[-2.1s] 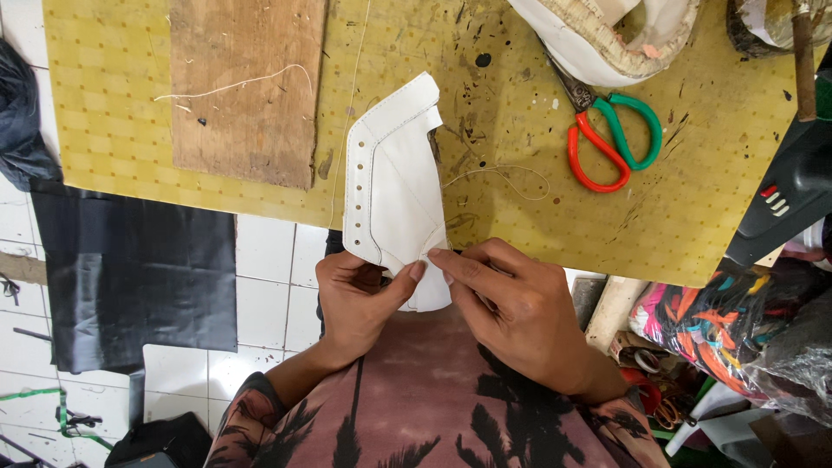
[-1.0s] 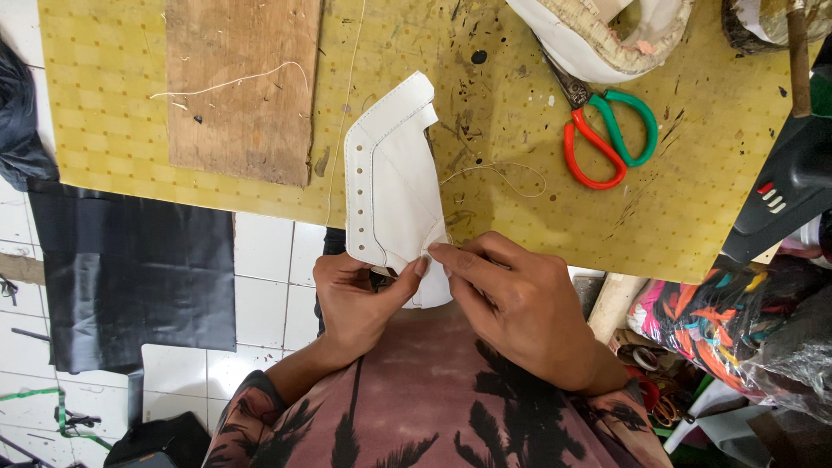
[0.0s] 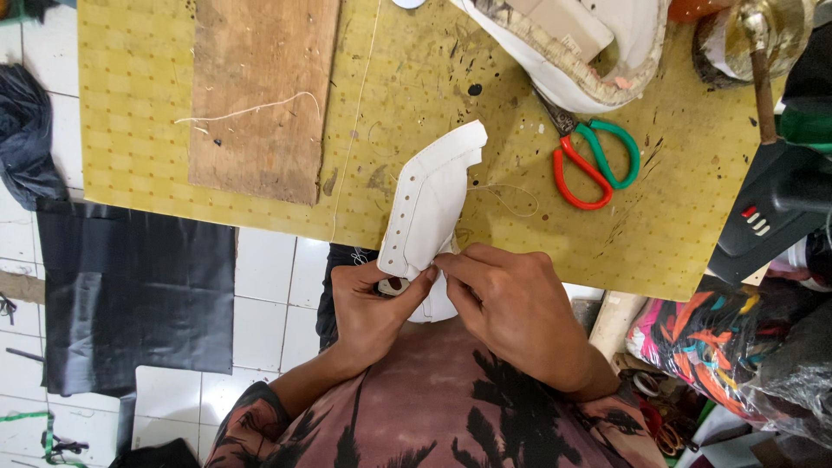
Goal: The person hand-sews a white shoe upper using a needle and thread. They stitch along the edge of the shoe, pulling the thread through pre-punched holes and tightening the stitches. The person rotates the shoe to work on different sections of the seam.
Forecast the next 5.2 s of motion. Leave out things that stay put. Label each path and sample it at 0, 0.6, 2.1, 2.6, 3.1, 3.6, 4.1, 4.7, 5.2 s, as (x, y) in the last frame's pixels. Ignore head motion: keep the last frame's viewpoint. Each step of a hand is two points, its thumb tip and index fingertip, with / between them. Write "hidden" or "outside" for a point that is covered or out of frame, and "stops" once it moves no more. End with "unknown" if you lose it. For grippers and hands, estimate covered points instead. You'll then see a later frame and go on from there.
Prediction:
white shoe upper: (429, 218) (428, 203) (411, 229) (404, 221) (408, 227) (404, 228) (408, 215) (344, 259) (369, 154)
needle with white thread: (435, 259) (456, 243) hidden hidden hidden hidden hidden (417, 304) (432, 233)
left hand: (432, 275)/(427, 285) (414, 266)/(433, 273) (423, 276)/(409, 298) (419, 273)/(415, 290) (422, 281)/(418, 286) (431, 283)/(435, 266) (411, 273)/(417, 272) (378, 343)/(346, 370) (377, 181)/(385, 198)
right hand: (454, 281)/(437, 274) (468, 263)/(459, 266) (443, 303)/(468, 289) (454, 282)/(458, 274) (441, 277)/(459, 277) (448, 280)/(440, 279) (450, 287)/(434, 277) (440, 361)/(421, 326) (438, 251)/(413, 196)

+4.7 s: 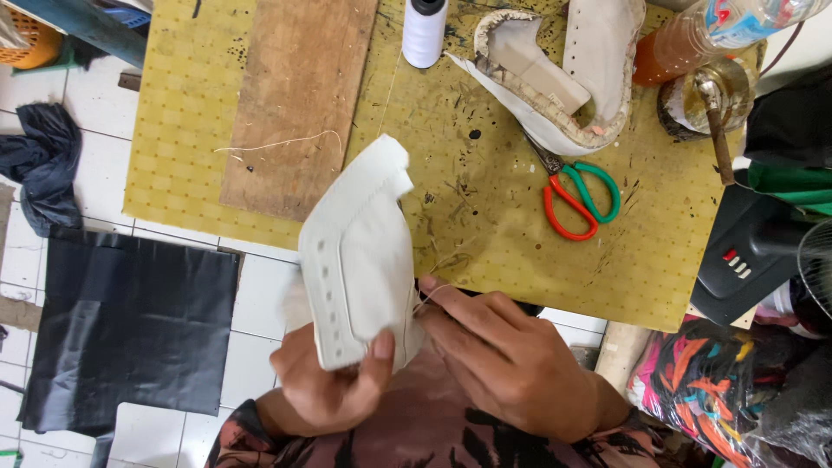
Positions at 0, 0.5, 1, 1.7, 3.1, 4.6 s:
white shoe upper: (361, 260) (384, 179) (392, 187) (383, 187) (340, 218) (327, 231)
needle with white thread: (424, 299) (437, 245) (446, 208) (445, 228) (393, 257) (380, 261)
left hand: (387, 337)/(356, 364) (388, 205)/(395, 220) (369, 229)/(386, 220) (359, 211)/(348, 246) (383, 270)/(368, 246) (374, 274)/(365, 245)
right hand: (443, 350)/(427, 319) (441, 265)/(421, 214) (450, 254)/(455, 206) (458, 268)/(462, 247) (401, 258)/(399, 258) (386, 261)/(388, 265)

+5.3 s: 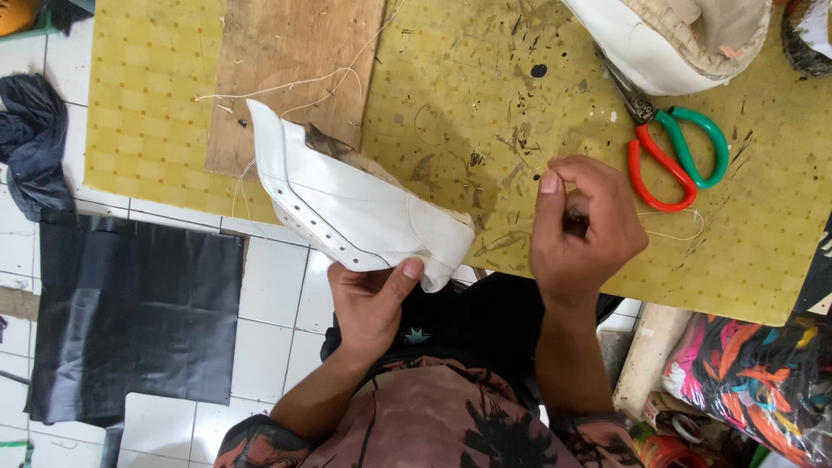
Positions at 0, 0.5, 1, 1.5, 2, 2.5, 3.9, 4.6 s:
white shoe upper: (358, 202) (355, 214) (358, 203) (344, 241) (344, 239) (344, 240) (379, 272) (387, 255)
needle with white thread: (536, 186) (433, 266) (422, 252) (421, 266) (421, 265) (424, 264) (450, 270) (460, 258)
left hand: (417, 267)/(404, 235) (421, 280)/(413, 260) (427, 280)/(431, 274) (424, 295)/(400, 259) (421, 295)/(394, 255) (423, 296)/(402, 260) (451, 310)/(442, 283) (376, 291)/(397, 270)
right hand: (555, 183)/(552, 189) (460, 300)/(446, 272) (446, 280)/(431, 258) (447, 291)/(434, 271) (449, 288)/(433, 269) (454, 288)/(435, 270) (475, 297)/(455, 280) (478, 276)/(465, 270)

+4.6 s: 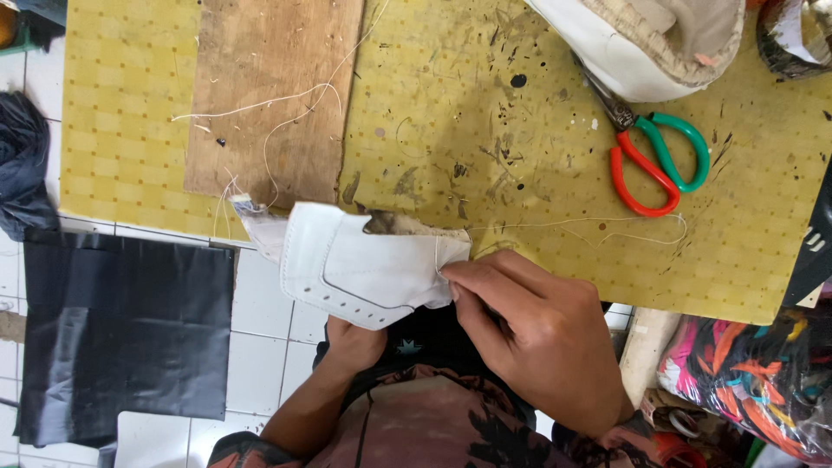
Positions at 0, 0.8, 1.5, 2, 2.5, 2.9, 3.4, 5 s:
white shoe upper: (370, 264) (373, 225) (379, 227) (351, 223) (351, 197) (356, 192) (363, 189) (338, 230)
needle with white thread: (441, 269) (444, 249) (443, 248) (436, 251) (451, 256) (460, 254) (443, 227) (431, 262)
left hand: (363, 299)/(384, 277) (415, 275)/(398, 251) (429, 274)/(402, 275) (419, 314)/(406, 267) (436, 279)/(408, 235) (428, 274)/(370, 226) (431, 273)/(369, 218) (330, 265)/(402, 253)
right hand: (460, 287)/(446, 282) (456, 280)/(448, 270) (458, 270)/(457, 272) (447, 265)/(440, 264) (483, 281)/(474, 290) (484, 286)/(478, 230) (447, 240)/(447, 226) (437, 262)/(441, 265)

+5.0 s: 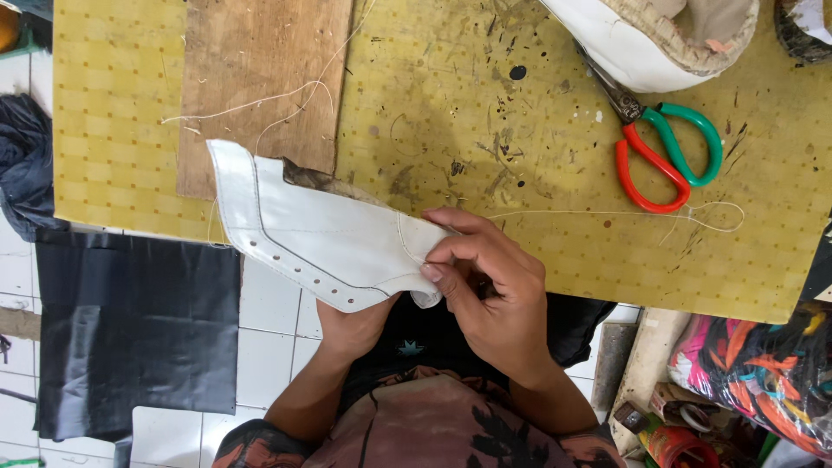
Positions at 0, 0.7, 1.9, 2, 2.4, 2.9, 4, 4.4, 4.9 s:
white shoe upper: (331, 231) (322, 234) (322, 223) (324, 216) (317, 239) (310, 257) (309, 259) (316, 271) (347, 285)
needle with white thread: (422, 265) (417, 272) (430, 256) (485, 199) (500, 210) (393, 279) (393, 280) (400, 283) (420, 285)
left hand: (327, 266)/(400, 252) (339, 267)/(394, 253) (406, 285)/(388, 253) (401, 284)/(377, 251) (402, 297)/(376, 262) (400, 302)/(377, 271) (402, 301)/(377, 317) (411, 309)/(376, 269) (435, 307)/(405, 286)
right hand: (429, 265)/(433, 268) (422, 274)/(426, 278) (443, 244)/(445, 243) (495, 189)/(498, 199) (497, 221)/(505, 179) (426, 302)/(404, 284) (425, 302)/(402, 286) (438, 308)/(409, 287) (450, 314)/(425, 294)

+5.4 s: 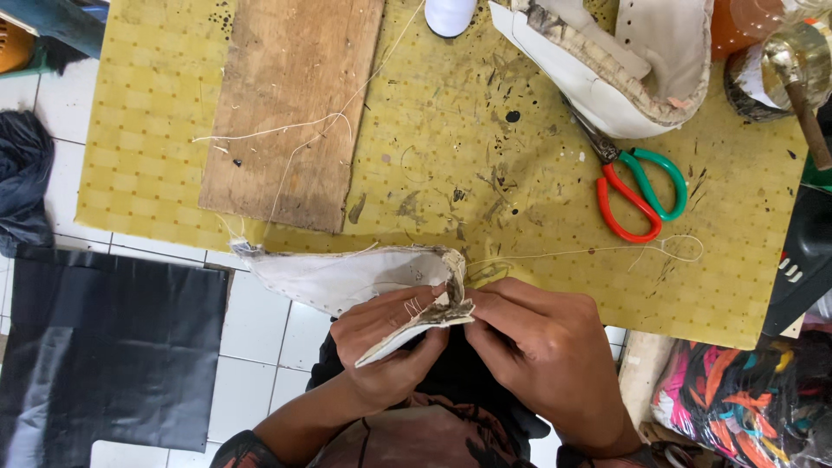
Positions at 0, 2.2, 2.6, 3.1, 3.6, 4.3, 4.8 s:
white shoe upper: (364, 289) (384, 257) (388, 261) (385, 261) (367, 248) (353, 249) (365, 255)
needle with white thread: (465, 302) (456, 273) (458, 276) (459, 276) (447, 269) (473, 272) (474, 264)
left hand: (443, 321)/(439, 302) (431, 303)/(415, 267) (382, 303)/(376, 257) (374, 283)/(412, 292) (422, 308)/(392, 267) (431, 307)/(412, 270) (433, 301)/(430, 273)
right hand: (467, 315)/(461, 317) (468, 288)/(464, 287) (471, 289)/(466, 283) (470, 293)/(465, 292) (461, 286)/(455, 282) (485, 287)/(479, 290) (478, 283)/(471, 276)

